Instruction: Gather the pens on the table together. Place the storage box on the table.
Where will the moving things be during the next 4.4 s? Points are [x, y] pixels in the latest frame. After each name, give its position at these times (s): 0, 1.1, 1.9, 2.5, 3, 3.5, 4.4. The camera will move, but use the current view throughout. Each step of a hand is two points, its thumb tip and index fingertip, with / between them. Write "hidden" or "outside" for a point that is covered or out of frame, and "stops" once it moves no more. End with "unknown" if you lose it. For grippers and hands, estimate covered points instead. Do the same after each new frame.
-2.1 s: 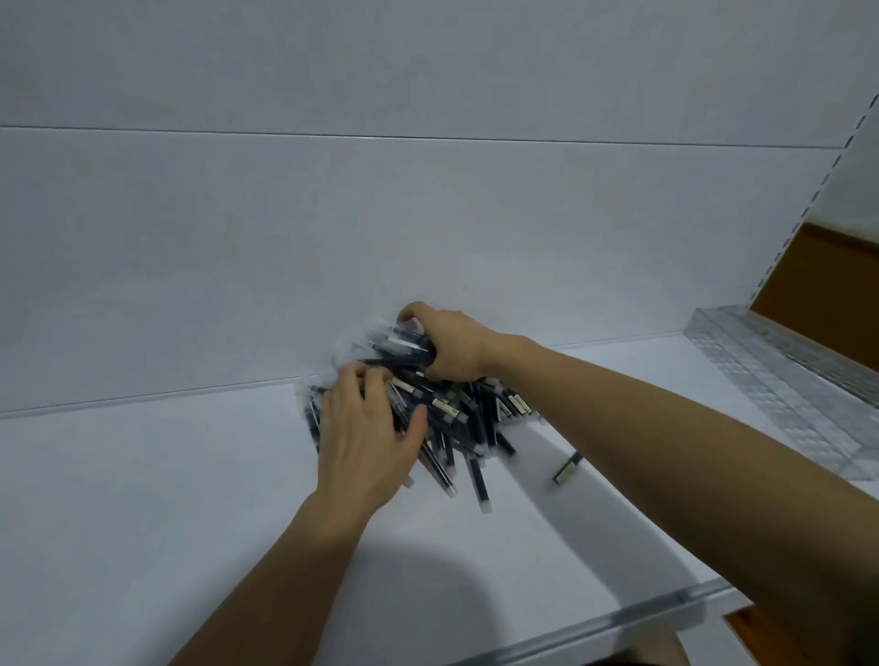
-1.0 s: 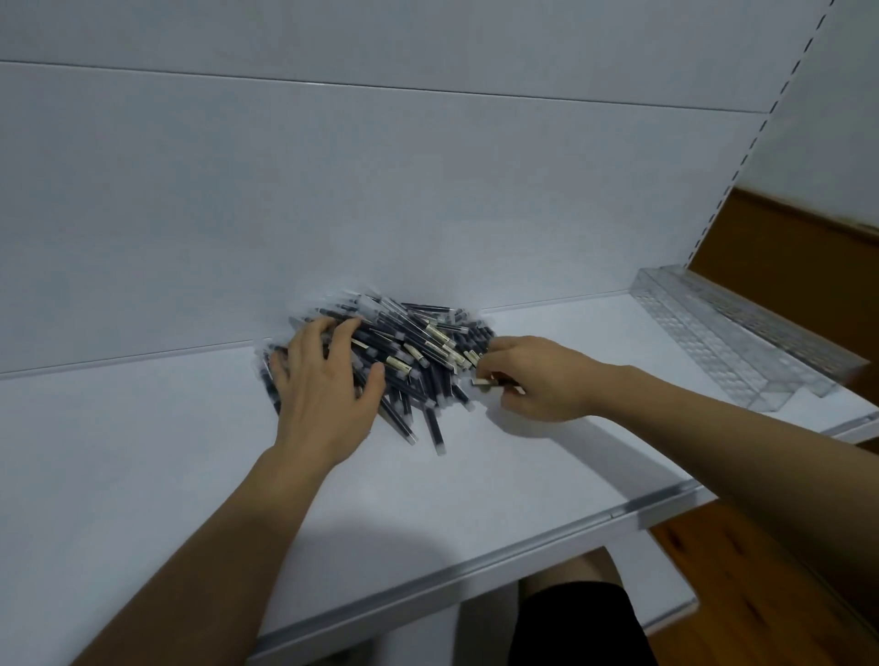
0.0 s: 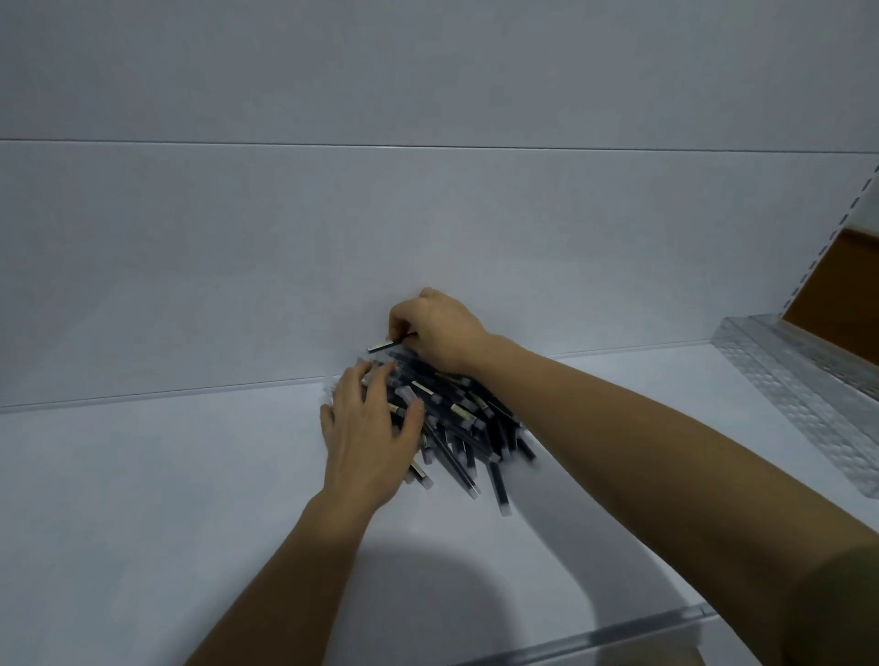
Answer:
pile of black pens: [439, 416] [439, 403] [328, 412] [355, 415] [334, 420] stops
black pen with label: [389, 345] [418, 339] [418, 339] hidden hidden hidden hidden
clear plastic storage box: [797, 405] [797, 405] [797, 405] [797, 405] [797, 405] [836, 393] [665, 444]
left hand: [414, 397]/[392, 366] [431, 396]/[381, 343] [299, 410]/[262, 356] [298, 394]/[271, 353] [519, 405]/[498, 363] [596, 439]/[580, 404] [541, 382]/[523, 348]
right hand: [411, 337]/[396, 338] [463, 380]/[480, 344] [333, 391]/[376, 352] [425, 375]/[437, 346] [635, 415]/[638, 383] [828, 431]/[858, 404] [771, 481]/[758, 422]

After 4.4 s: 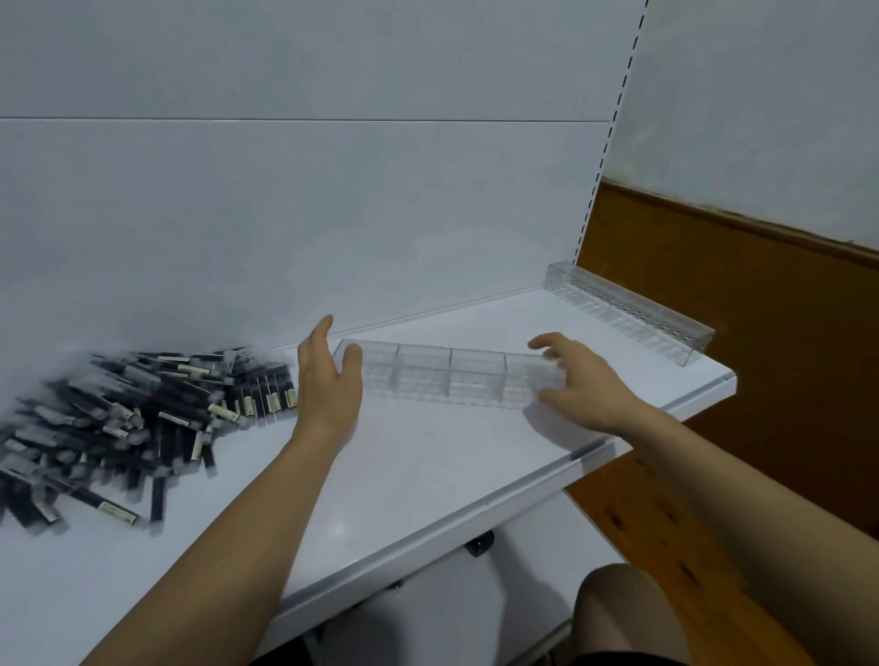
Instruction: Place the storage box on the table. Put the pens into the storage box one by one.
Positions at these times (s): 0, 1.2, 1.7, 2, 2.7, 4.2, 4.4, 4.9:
pile of black pens: [130, 426] [130, 426] [130, 426] [130, 426] [130, 426] [147, 412] [115, 427] [135, 414]
clear plastic storage box: [450, 376] [434, 350] [433, 346] [434, 348] [437, 333] [393, 341] stops
left hand: [349, 344]/[333, 316] [390, 367]/[370, 355] [378, 386]/[372, 363] [374, 375]/[370, 361] [376, 380]/[364, 351] [103, 437]/[28, 415] [30, 443]/[7, 496] [74, 426]/[54, 482]
right hand: [542, 391]/[531, 346] [515, 323]/[518, 308] [509, 323]/[517, 316] [492, 323]/[495, 304] [428, 343]/[423, 323] [170, 371]/[184, 358] [142, 384]/[169, 363] [160, 397]/[193, 382]

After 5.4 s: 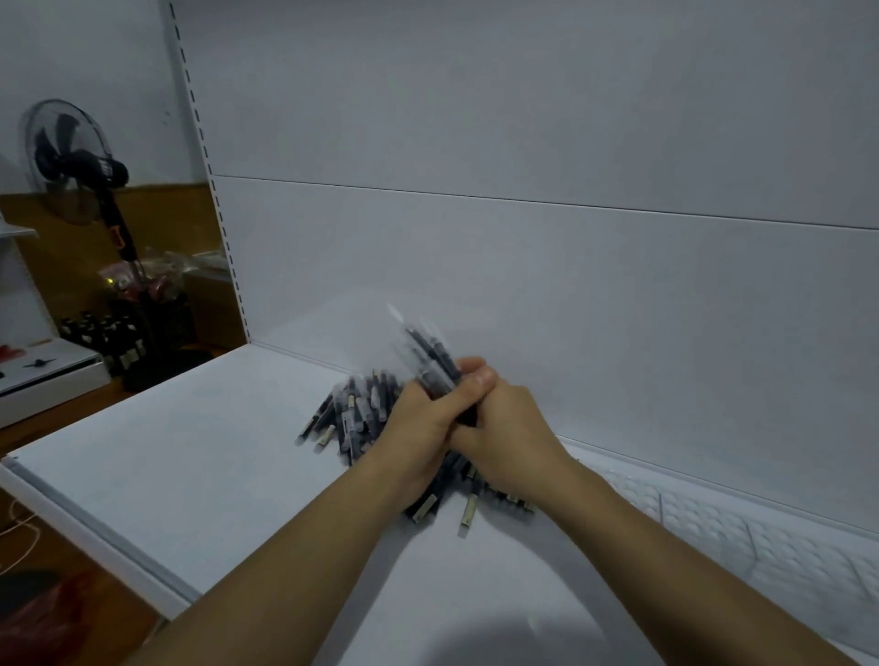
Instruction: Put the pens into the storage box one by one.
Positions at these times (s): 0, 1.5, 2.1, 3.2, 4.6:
bunch of black pens: [437, 368] [317, 455] [312, 455] [288, 465] [538, 443]
black pen with clear cap: hidden hidden hidden [467, 385] [723, 471]
left hand: [487, 373]/[489, 371] [355, 448]/[345, 462] [344, 456]/[342, 459] [327, 463]/[343, 463] [573, 421]/[564, 413]
right hand: [444, 426]/[436, 385] [436, 465]/[427, 466] [445, 473]/[437, 478] [460, 385]/[459, 411] [718, 479]/[681, 446]

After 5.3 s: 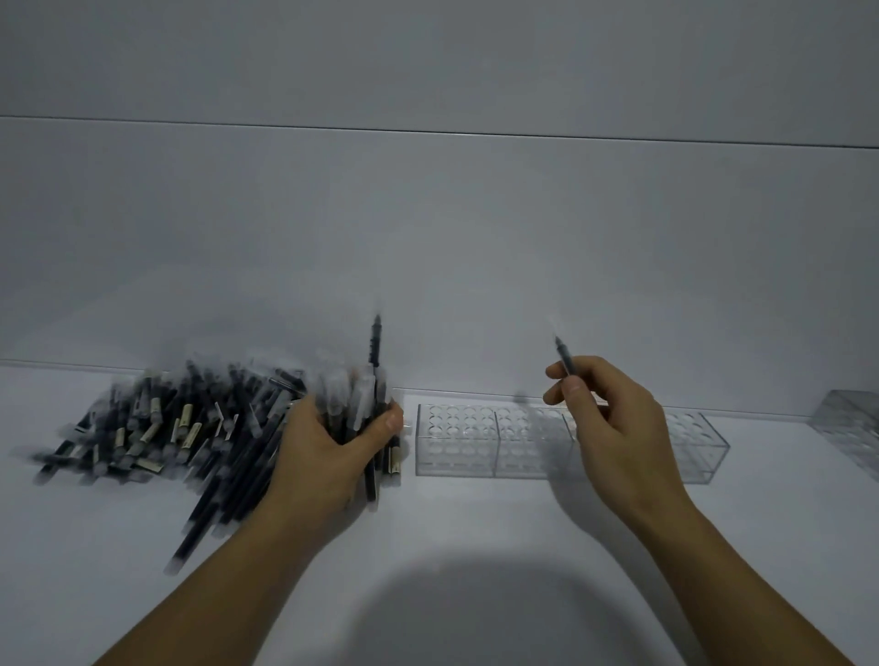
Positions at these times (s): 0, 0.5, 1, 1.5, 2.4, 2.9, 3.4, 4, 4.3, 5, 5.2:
bunch of black pens: [360, 419] [364, 418] [346, 402] [358, 396] [366, 400] [381, 407] [366, 401] [366, 399] [366, 399] [385, 403] [390, 403]
black pen with clear cap: [569, 367] [552, 376] [450, 324] [433, 358] [436, 375] stops
black pen with clear cap: hidden hidden hidden hidden [406, 402] [425, 416] [524, 333] [466, 372] [463, 376] stops
left hand: [394, 420]/[391, 405] [398, 425]/[394, 422] [380, 411]/[387, 396] [388, 408]/[396, 402] [406, 414]/[408, 397] [424, 423]/[430, 419] [407, 411]/[408, 388] [404, 407]/[405, 397] [405, 408]/[407, 399] [421, 419]/[424, 410] [426, 420]/[434, 413]
right hand: [572, 377]/[549, 376] [561, 390]/[544, 394] [456, 331]/[443, 316] [438, 369]/[426, 356] [462, 373]/[472, 345] [434, 400]/[434, 404] [533, 337]/[527, 323] [472, 378]/[465, 358] [472, 384]/[461, 374] [486, 445]/[491, 393] [462, 396]/[474, 369]

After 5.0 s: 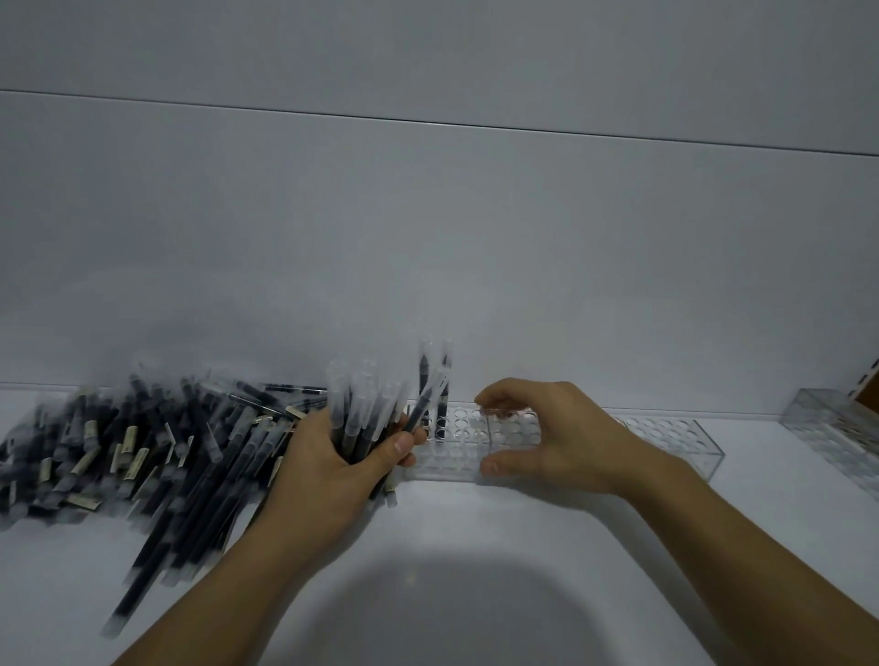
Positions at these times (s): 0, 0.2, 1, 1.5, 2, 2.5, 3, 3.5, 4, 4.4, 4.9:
bunch of black pens: [365, 419] [373, 420] [346, 418] [340, 415] [345, 415] [345, 414] [359, 427] [349, 421] [343, 420] stops
black pen with clear cap: [419, 409] [430, 407] [529, 375] [497, 357] [475, 378] [475, 393] stops
black pen with clear cap: hidden hidden hidden hidden [412, 403] [412, 401] [438, 431] [538, 363] [509, 362] [486, 383] [484, 391]
left hand: [407, 436]/[409, 425] [413, 438]/[421, 429] [400, 431]/[395, 420] [392, 424]/[392, 413] [395, 426]/[396, 417] [399, 425]/[396, 418] [419, 440]/[423, 434] [399, 426]/[386, 428] [394, 425]/[395, 414] [394, 422]/[394, 417] [398, 429]/[399, 420]
right hand: [476, 460]/[478, 402] [454, 410]/[464, 379] [533, 371]/[534, 336] [494, 349]/[498, 329] [469, 374]/[462, 347] [469, 380]/[483, 336] [442, 422]/[443, 421] [552, 354]/[557, 337] [511, 354]/[511, 316] [484, 376]/[481, 339] [481, 387]/[478, 359]

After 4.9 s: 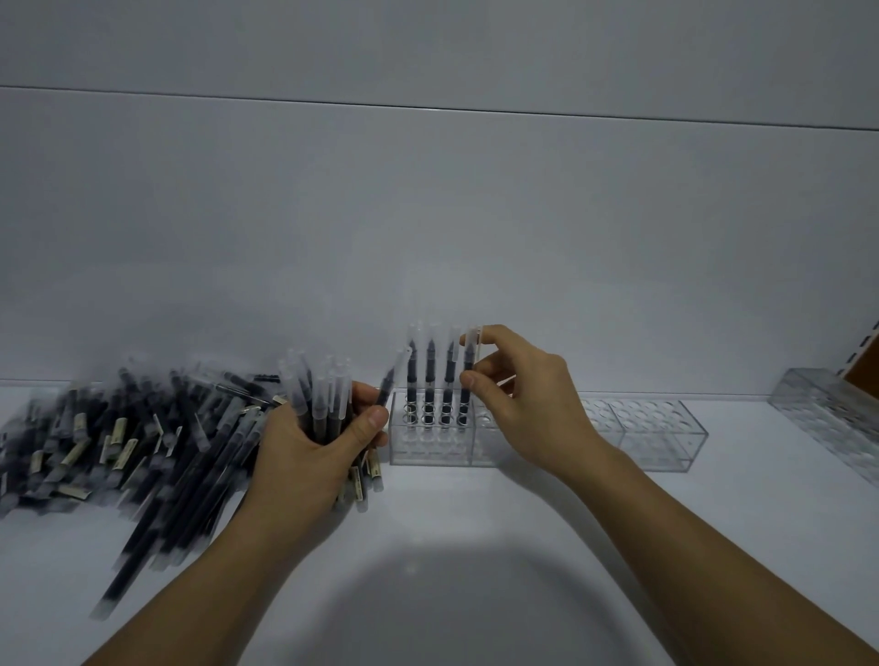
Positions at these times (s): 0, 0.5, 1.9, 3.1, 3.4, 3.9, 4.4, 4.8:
bunch of black pens: [321, 405] [330, 413] [307, 392] [330, 407] [320, 406] [323, 410] [331, 404] [332, 409]
black pen with clear cap: [467, 376] [452, 388] stops
black pen with clear cap: [386, 389] [406, 396] [417, 340] [410, 384] [408, 395] stops
black pen with clear cap: hidden hidden [358, 380] [393, 413] [450, 385] [471, 359] [428, 377] [427, 392]
left hand: [380, 414]/[379, 405] [389, 420]/[388, 412] [359, 393]/[356, 387] [385, 424]/[390, 420] [375, 417]/[381, 394] [358, 403]/[342, 394] [360, 401]/[376, 400] [366, 408]/[366, 407]
right hand: [464, 373]/[460, 344] [429, 415]/[431, 391] [414, 327]/[418, 278] [403, 402]/[409, 374] [487, 353]/[495, 324] [505, 334]/[516, 306] [439, 341]/[439, 313] [447, 349]/[448, 317]

